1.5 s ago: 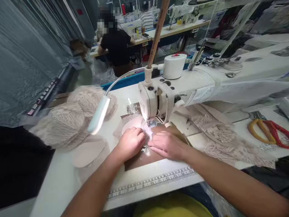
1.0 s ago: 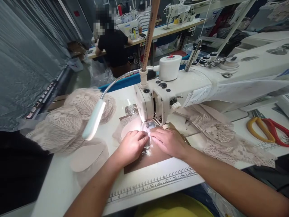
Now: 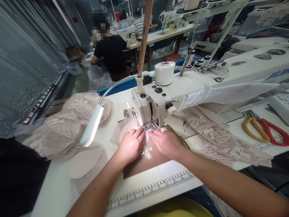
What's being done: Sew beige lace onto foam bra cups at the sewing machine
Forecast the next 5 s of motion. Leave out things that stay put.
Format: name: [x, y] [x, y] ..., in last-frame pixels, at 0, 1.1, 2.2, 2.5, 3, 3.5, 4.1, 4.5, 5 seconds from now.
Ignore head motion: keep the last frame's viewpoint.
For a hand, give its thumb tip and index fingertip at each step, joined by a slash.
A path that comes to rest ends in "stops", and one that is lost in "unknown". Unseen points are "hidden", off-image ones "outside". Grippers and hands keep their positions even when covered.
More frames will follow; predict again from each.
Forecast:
beige foam bra cup with lace: [130, 128] [128, 127] [118, 125] stops
beige foam bra cup with lace: [86, 163] [86, 163] [87, 175] [123, 207] [150, 164] [149, 160] stops
left hand: [145, 139]/[146, 133] [143, 136]/[146, 131] [78, 170]/[76, 174] [107, 195]/[108, 162] [146, 150]/[144, 143] [149, 138]/[141, 137] [141, 143]/[144, 140] [149, 148]/[149, 138] [148, 147]/[147, 132]
right hand: [154, 136]/[149, 134] [156, 138]/[148, 135] [154, 138]/[148, 136] [154, 138]/[148, 137] [153, 146]/[160, 153] [153, 148]/[157, 154] [153, 142]/[154, 146] [153, 140]/[149, 136] [151, 139]/[150, 138]

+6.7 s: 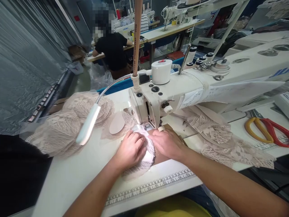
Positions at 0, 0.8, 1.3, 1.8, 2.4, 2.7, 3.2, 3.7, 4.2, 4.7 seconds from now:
beige foam bra cup with lace: [139, 152] [135, 150] [135, 150] [134, 148] [133, 143] [133, 142] [132, 139] [131, 137] [131, 135] [131, 134]
left hand: [145, 147]/[147, 141] [141, 145]/[148, 141] [140, 143]/[148, 137] [142, 140]/[149, 135] [141, 139]/[147, 132] [141, 140]/[145, 131] [144, 144]/[148, 136] stops
right hand: [153, 139]/[153, 142] [152, 139]/[151, 141] [152, 138]/[149, 139] [152, 136]/[147, 136] [153, 136]/[147, 135] [153, 137]/[147, 135] [152, 138]/[148, 138] [154, 138]/[148, 136] [152, 139]/[150, 140] [153, 140]/[149, 141]

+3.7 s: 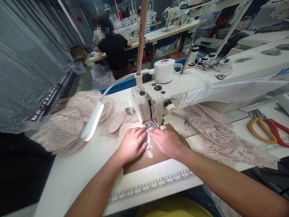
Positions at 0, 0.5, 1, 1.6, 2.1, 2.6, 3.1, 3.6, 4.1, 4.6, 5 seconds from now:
beige foam bra cup with lace: [133, 136] [133, 134] [132, 133] [133, 131] [132, 129] [131, 129] [133, 133] [135, 142] stops
left hand: [147, 143]/[149, 133] [147, 141]/[150, 133] [146, 142]/[150, 134] [146, 141]/[150, 134] [145, 138]/[150, 133] [143, 135]/[147, 129] [143, 139]/[140, 132] [148, 146]/[149, 137] [145, 146]/[149, 134] stops
right hand: [155, 137]/[150, 135] [154, 138]/[151, 139] [154, 139]/[151, 140] [156, 142]/[153, 143] [155, 137]/[150, 136] [155, 136]/[148, 133] [156, 136]/[149, 134] [155, 135]/[149, 134] [155, 140]/[156, 144] [153, 143]/[157, 147] [153, 146]/[159, 149]

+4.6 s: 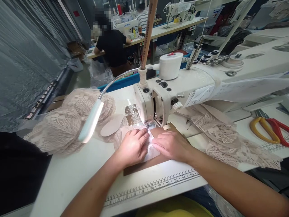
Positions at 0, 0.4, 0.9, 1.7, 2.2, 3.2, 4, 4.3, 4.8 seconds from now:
beige foam bra cup with lace: [136, 143] [136, 143] [135, 144] [135, 143] [135, 143] [133, 139] [131, 134] [131, 132] [130, 131]
right hand: [155, 143]/[159, 147] [155, 146]/[161, 149] [155, 150]/[160, 152] [156, 148]/[159, 150] [156, 146]/[161, 150] [156, 144]/[156, 146] [155, 143]/[152, 141] [155, 143]/[153, 142] [155, 142]/[151, 140]

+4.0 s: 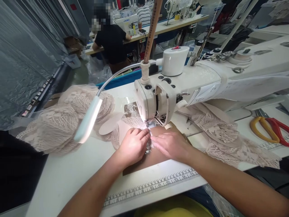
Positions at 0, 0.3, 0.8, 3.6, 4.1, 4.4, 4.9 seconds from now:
beige foam bra cup with lace: [131, 133] [130, 131] [130, 130] [116, 152] [128, 158] [129, 159] [142, 174]
small dark thread snips: hidden hidden hidden [184, 125] [187, 122] [190, 126] [158, 152]
left hand: [146, 142]/[152, 134] [146, 142]/[150, 133] [144, 140]/[149, 131] [135, 166]/[139, 165] [123, 147]/[124, 136] [121, 146]/[123, 134] [138, 153]/[140, 139]
right hand: [155, 142]/[152, 140] [155, 142]/[153, 140] [155, 141]/[151, 139] [190, 124]/[179, 122] [187, 122]/[183, 122] [191, 127]/[185, 124] [160, 154]/[153, 151]

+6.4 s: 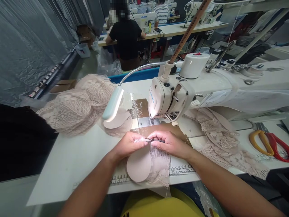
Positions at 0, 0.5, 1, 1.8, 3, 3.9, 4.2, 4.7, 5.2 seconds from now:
beige foam bra cup with lace: [145, 163] [145, 165] [146, 167] [146, 169] [147, 170] [150, 167] stops
left hand: [148, 143]/[148, 146] [149, 143]/[144, 150] [151, 149]/[139, 151] [150, 149]/[140, 151] [152, 149]/[141, 151] [146, 147]/[143, 149] [145, 143]/[144, 145] stops
right hand: [151, 143]/[147, 140] [151, 141]/[148, 142] [150, 145]/[145, 144] [149, 146]/[146, 145] [149, 144]/[148, 146] [151, 144]/[152, 146] [152, 144]/[151, 148] [152, 141]/[154, 147] [153, 143]/[154, 146]

